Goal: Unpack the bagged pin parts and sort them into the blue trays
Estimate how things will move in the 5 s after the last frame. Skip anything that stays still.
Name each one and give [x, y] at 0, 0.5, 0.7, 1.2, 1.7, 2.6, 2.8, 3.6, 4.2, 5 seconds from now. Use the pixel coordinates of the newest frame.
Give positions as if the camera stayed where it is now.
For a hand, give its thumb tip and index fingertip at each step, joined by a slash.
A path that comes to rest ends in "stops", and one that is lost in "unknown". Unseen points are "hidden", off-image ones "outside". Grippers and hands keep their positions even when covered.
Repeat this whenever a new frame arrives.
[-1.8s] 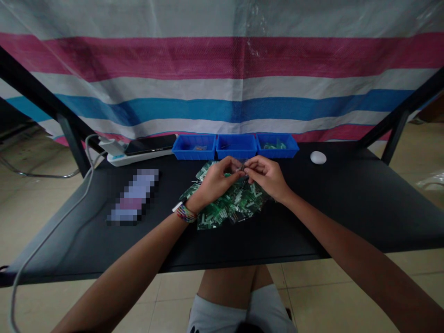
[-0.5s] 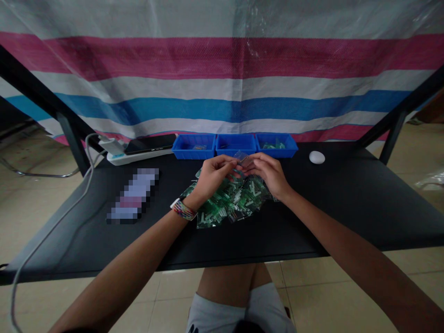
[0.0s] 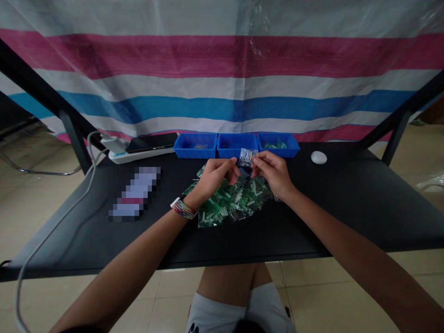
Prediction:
small clear bag of metal pins: [246, 158] [242, 167] [243, 163] [214, 141] hidden hidden hidden hidden hidden hidden
small clear bag of metal pins: hidden hidden hidden hidden [258, 173] [245, 166] stops
left hand: [240, 158]/[240, 176] [241, 161]/[239, 172] [241, 164]/[238, 172] [213, 140]/[214, 146] [192, 139]/[193, 139] [240, 167]/[239, 168] [239, 169]/[238, 174] [245, 174]/[239, 173] [236, 156]/[229, 173] [242, 167]/[240, 165]
right hand: [253, 159]/[254, 162] [249, 166]/[244, 165] [252, 161]/[251, 155] [258, 156]/[259, 153] [263, 173]/[253, 172] [250, 165]/[256, 165] [248, 168]/[251, 166] [246, 166]/[246, 167] [249, 166]/[252, 166] [247, 165]/[247, 165]

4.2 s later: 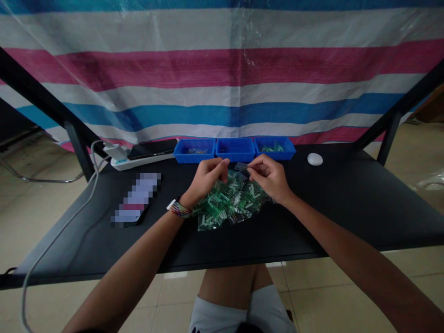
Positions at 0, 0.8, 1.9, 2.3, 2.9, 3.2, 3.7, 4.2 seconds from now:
small clear bag of metal pins: [241, 168] [239, 169] [233, 159] hidden hidden hidden hidden hidden
small bag of green pins: hidden hidden hidden hidden [232, 170] [236, 166] [241, 168] [244, 166]
left hand: [233, 161]/[227, 177] [239, 170]/[237, 169] [228, 161]/[228, 165] [201, 149]/[205, 148] [209, 155]/[211, 156] [218, 160]/[221, 162] [237, 173]/[235, 166] [237, 168]/[233, 174]
right hand: [246, 169]/[249, 170] [244, 169]/[244, 169] [252, 172]/[241, 158] [247, 176]/[240, 177] [240, 183]/[230, 174] [246, 173]/[241, 164] [246, 169]/[251, 154] [242, 172]/[246, 169]

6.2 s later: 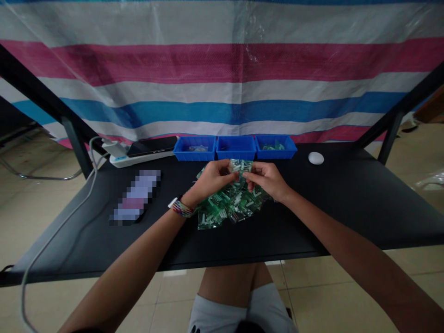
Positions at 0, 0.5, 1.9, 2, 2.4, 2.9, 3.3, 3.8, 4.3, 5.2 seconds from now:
loose thin metal pin: hidden hidden hidden hidden hidden hidden hidden [249, 175] [243, 168] [243, 166]
left hand: [241, 175]/[236, 177] [241, 173]/[235, 175] [236, 183]/[241, 184] [236, 182]/[241, 184] [235, 182]/[241, 184] [235, 182]/[241, 184] [234, 182]/[241, 183] [238, 179]/[244, 177] [240, 167]/[238, 177] [239, 165]/[235, 172]
right hand: [240, 175]/[247, 178] [246, 166]/[247, 167] [248, 183]/[246, 184] [249, 183]/[246, 184] [250, 183]/[244, 186] [254, 180]/[249, 182] [251, 180]/[250, 183] [250, 173]/[253, 173] [244, 168]/[246, 168] [247, 166]/[249, 166]

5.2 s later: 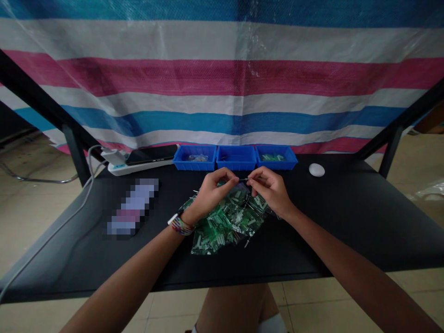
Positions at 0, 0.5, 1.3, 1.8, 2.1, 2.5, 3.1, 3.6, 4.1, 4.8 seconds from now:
loose thin metal pin: [243, 179] [244, 179] [243, 184] [243, 180] [243, 180] [244, 181] [239, 159] stops
small clear bag of metal pins: hidden hidden hidden hidden hidden hidden hidden hidden [247, 188] [249, 178]
left hand: [240, 179]/[236, 186] [241, 182]/[236, 182] [239, 182]/[235, 184] [239, 182]/[236, 184] [239, 181]/[237, 185] [239, 182]/[237, 184] [228, 178]/[230, 179] [230, 188]/[238, 186] [231, 191]/[242, 184] [232, 192]/[240, 188]
right hand: [248, 180]/[250, 180] [248, 179]/[254, 177] [247, 180]/[250, 179] [247, 181]/[251, 180] [246, 182]/[250, 181] [248, 180]/[252, 181] [256, 160]/[254, 161] [250, 187]/[248, 187] [246, 188]/[243, 187] [252, 176]/[249, 169]

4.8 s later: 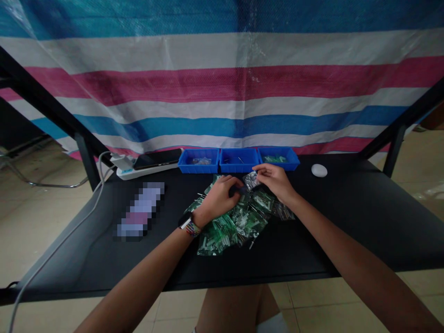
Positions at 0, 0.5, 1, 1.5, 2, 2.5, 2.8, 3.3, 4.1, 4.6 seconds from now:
small clear bag of metal pins: [252, 180] [242, 176] [242, 179] [240, 181] [242, 180] [245, 182] [243, 186] [244, 179] [225, 160] [201, 162]
left hand: [235, 194]/[243, 190] [239, 183]/[239, 187] [243, 187]/[242, 190] [243, 186]/[239, 190] [244, 184]/[241, 189] [242, 182]/[241, 186] [238, 178]/[240, 192] [242, 179]/[241, 187] [221, 167]/[219, 166] [191, 157]/[190, 156]
right hand: [255, 179]/[252, 172] [248, 179]/[248, 171] [244, 187]/[245, 174] [242, 189]/[245, 183] [247, 180]/[248, 182] [250, 182]/[249, 183] [255, 184]/[245, 184] [245, 182]/[247, 179] [251, 177]/[248, 175] [243, 200]/[240, 198]

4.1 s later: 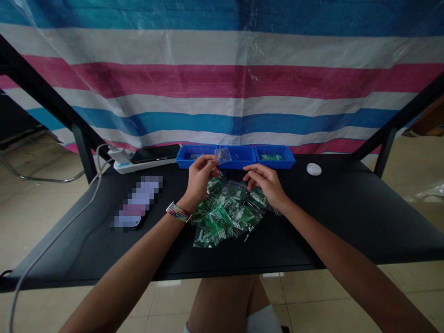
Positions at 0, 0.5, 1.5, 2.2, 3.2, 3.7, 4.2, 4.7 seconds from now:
small clear bag of metal pins: [223, 155] [199, 157] hidden hidden hidden hidden hidden hidden
small bag of green pins: hidden [237, 196] [243, 169] [240, 173] stops
left hand: [218, 162]/[216, 161] [189, 152]/[188, 151] [238, 177]/[233, 170] [235, 172]/[233, 171] [238, 176]/[230, 181] [233, 167]/[223, 187] [237, 177]/[233, 183] [240, 178]/[239, 175]
right hand: [247, 172]/[244, 171] [239, 195]/[236, 193] [249, 173]/[254, 168] [243, 177]/[245, 177] [242, 178]/[243, 176] [245, 174]/[247, 173] [247, 181]/[237, 177] [243, 177]/[246, 167]

